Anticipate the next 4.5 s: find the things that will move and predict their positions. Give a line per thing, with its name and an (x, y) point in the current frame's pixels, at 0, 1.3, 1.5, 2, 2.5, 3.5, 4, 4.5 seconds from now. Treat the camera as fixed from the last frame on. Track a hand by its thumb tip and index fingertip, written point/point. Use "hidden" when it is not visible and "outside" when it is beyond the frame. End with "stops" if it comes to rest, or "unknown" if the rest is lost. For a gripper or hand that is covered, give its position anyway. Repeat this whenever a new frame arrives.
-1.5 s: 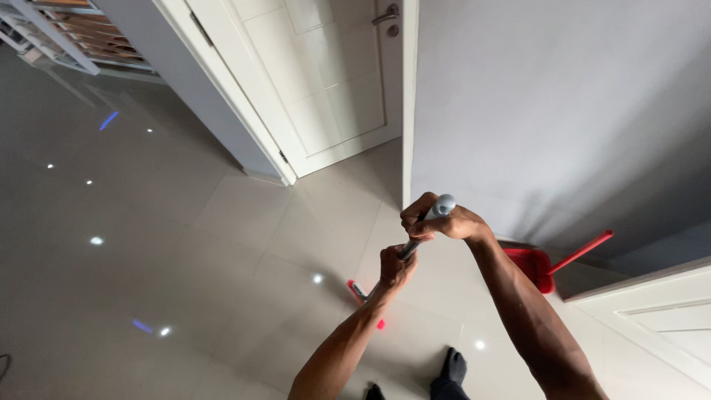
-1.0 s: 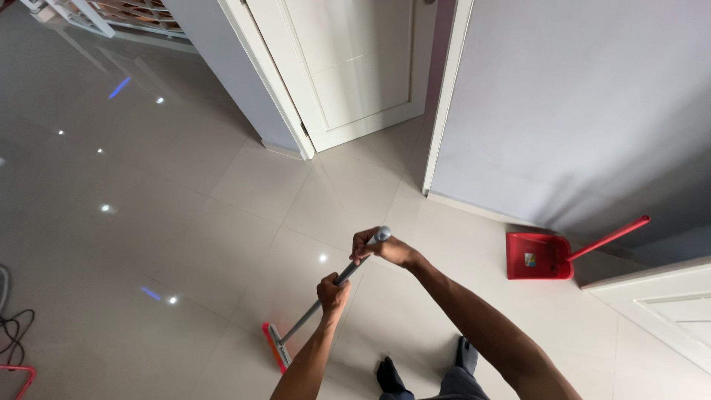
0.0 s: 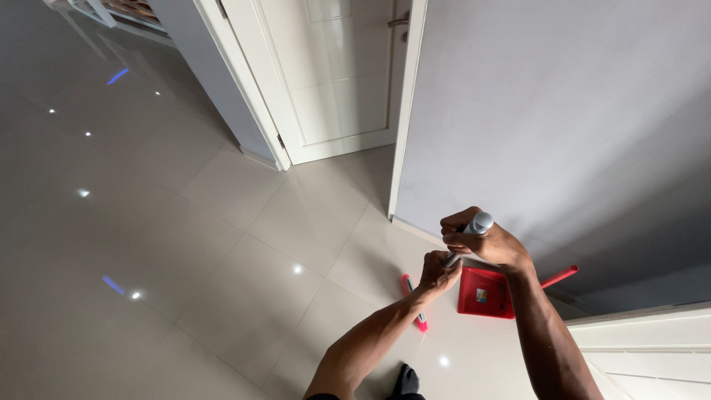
red broom with gray handle: (449, 262) (336, 328) (398, 309) (403, 284) (229, 387) (431, 282) (319, 364) outside
left hand: (460, 261)/(449, 271) (372, 289)/(367, 303) (431, 268)/(426, 281) (416, 272)/(408, 286) (279, 325)/(273, 343) (443, 266)/(438, 279) (358, 298)/(353, 316) (245, 378)/(239, 394)
right hand: (450, 240)/(472, 242) (370, 270)/(386, 274) (422, 248)/(443, 250) (400, 254)/(423, 258) (260, 314)/(276, 324) (413, 260)/(439, 270) (345, 276)/(369, 286) (226, 382)/(235, 393)

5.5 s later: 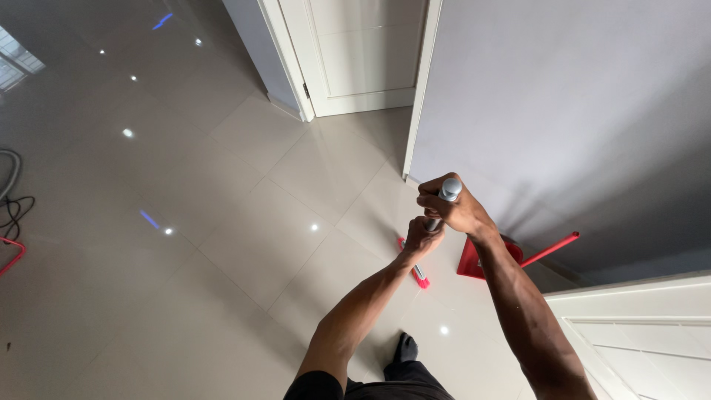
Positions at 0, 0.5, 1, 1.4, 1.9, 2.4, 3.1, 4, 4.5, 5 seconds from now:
red broom with gray handle: (431, 227) (295, 309) (236, 368) (370, 268) (437, 245) (313, 316) (323, 357) (397, 300) outside (410, 319)
left hand: (445, 223)/(434, 234) (338, 264)/(329, 280) (277, 320)/(274, 334) (383, 263)/(375, 276) (447, 239)/(438, 252) (330, 304)/(322, 319) (356, 305)/(352, 316) (406, 289)/(398, 300) (310, 382)/(304, 395) (410, 304)/(404, 315)
right hand: (421, 201)/(446, 207) (333, 229)/(354, 235) (254, 309)/(269, 313) (368, 234)/(390, 242) (426, 221)/(453, 228) (311, 278)/(332, 284) (350, 286)/(371, 293) (414, 272)/(439, 274) (297, 379)/(315, 384) (417, 290)/(444, 293)

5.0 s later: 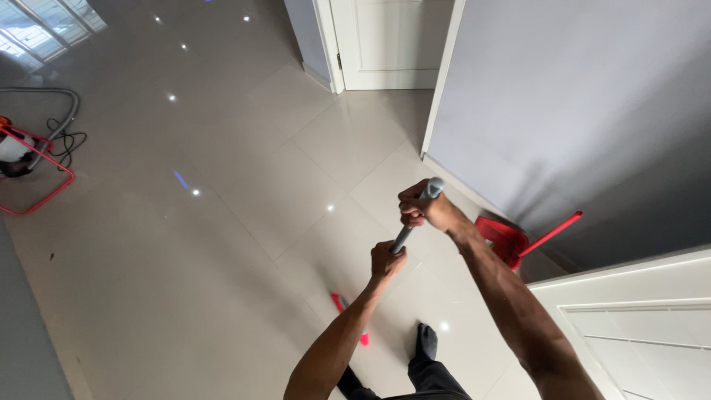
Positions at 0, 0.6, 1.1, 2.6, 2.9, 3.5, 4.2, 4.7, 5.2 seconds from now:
red broom with gray handle: (397, 247) (471, 219) (365, 314) (451, 252) (392, 336) (444, 280) (486, 228) (379, 377) (412, 345)
left hand: (402, 246)/(395, 255) (472, 218)/(463, 230) (370, 302)/(366, 314) (447, 242)/(441, 259) (388, 319)/(388, 334) (433, 269)/(433, 282) (473, 217)/(470, 228) (379, 324)/(379, 333) (403, 294)/(405, 305)
right hand: (402, 206)/(426, 208) (477, 188)/(505, 187) (377, 273)/(399, 274) (462, 223)/(490, 215) (402, 300)/(426, 294) (461, 252)/(485, 239) (503, 215)/(526, 195) (424, 280)/(433, 274) (445, 266)/(455, 260)

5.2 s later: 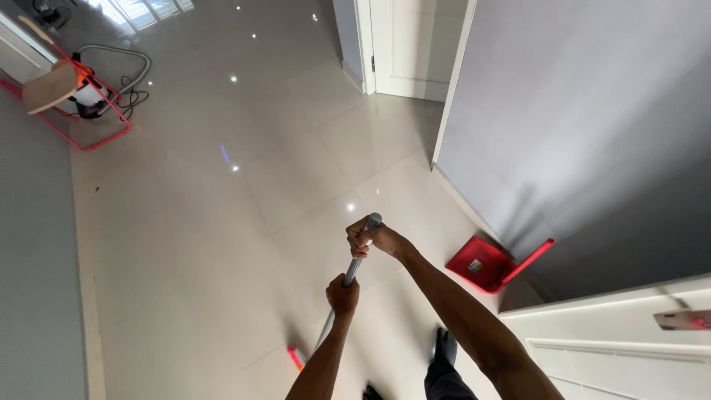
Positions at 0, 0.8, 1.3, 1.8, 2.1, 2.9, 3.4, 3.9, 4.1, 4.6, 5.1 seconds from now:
red broom with gray handle: (332, 314) (463, 195) (342, 313) (339, 336) (408, 240) (402, 232) (304, 336) (389, 236) (430, 204) (444, 153) (314, 147)
left hand: (351, 277)/(350, 287) (462, 198)/(455, 211) (362, 275)/(361, 284) (357, 298)/(357, 307) (406, 240)/(404, 249) (403, 229)/(399, 238) (320, 296)/(319, 308) (409, 213)/(405, 221) (454, 185)/(450, 192) (451, 165)/(441, 172) (345, 152)/(339, 160)
right hand: (364, 244)/(374, 240) (471, 158)/(491, 152) (385, 232)/(394, 232) (373, 263)/(382, 262) (424, 206)/(437, 201) (415, 190)/(429, 185) (332, 269)/(339, 263) (432, 168)/(443, 164) (476, 137)/(489, 135) (454, 105)/(468, 102) (360, 120)/(362, 122)

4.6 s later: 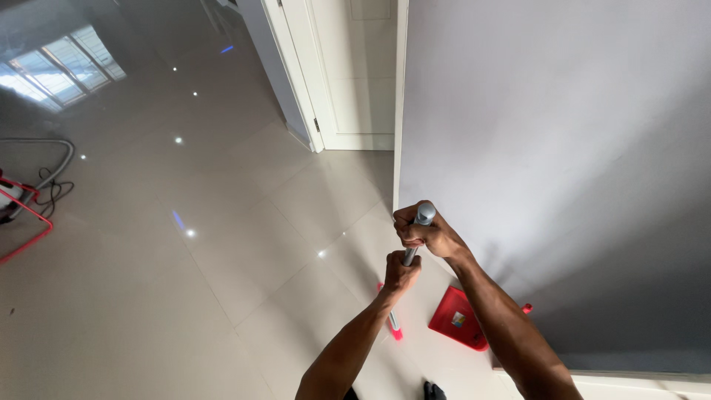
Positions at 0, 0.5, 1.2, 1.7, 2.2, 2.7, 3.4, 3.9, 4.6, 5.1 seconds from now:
red broom with gray handle: (408, 261) (264, 267) (423, 211) (423, 194) (309, 185) (388, 186) (412, 164) (358, 131) (445, 188) (501, 211)
left hand: (416, 255)/(407, 264) (302, 252)/(296, 263) (434, 218)/(429, 227) (435, 206)/(425, 215) (347, 190)/(338, 196) (427, 192)/(419, 200) (452, 178)/(442, 184) (385, 156)/(379, 158) (482, 212)/(472, 213) (512, 241)/(496, 243)
right hand: (410, 236)/(425, 232) (310, 244)/(312, 245) (433, 171)/(441, 177) (424, 151)/(436, 156) (352, 151)/(350, 156) (438, 143)/(436, 149) (473, 113)/(475, 118) (396, 117)/(392, 120) (507, 158)/(505, 165) (541, 170)/(540, 178)

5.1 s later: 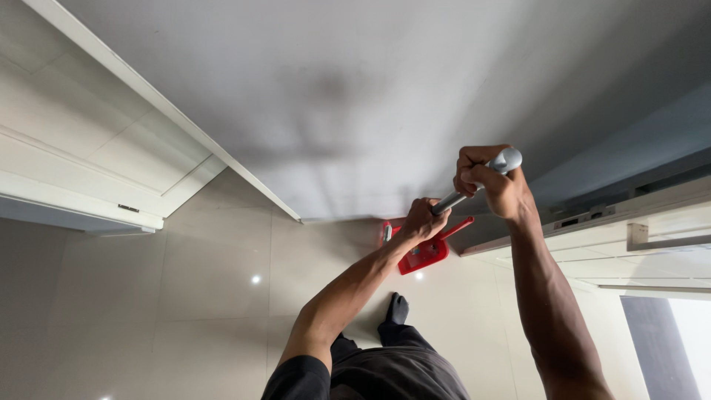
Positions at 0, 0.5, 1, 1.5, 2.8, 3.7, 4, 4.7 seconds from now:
red broom with gray handle: (437, 209) (281, 247) (370, 250) (490, 232) (420, 268) (374, 276) (360, 283) (341, 326)
left hand: (448, 208)/(438, 220) (321, 233)/(312, 237) (411, 224)/(402, 235) (493, 224)/(485, 235) (447, 234)/(439, 246) (381, 255)/(386, 274) (363, 262)/(371, 277) (335, 305)/(346, 320)
right hand: (472, 175)/(477, 185) (332, 227)/(334, 231) (439, 208)/(440, 217) (534, 215)/(542, 221) (498, 225)/(508, 232) (458, 226)/(453, 219) (463, 225)/(463, 210) (461, 225)/(470, 228)

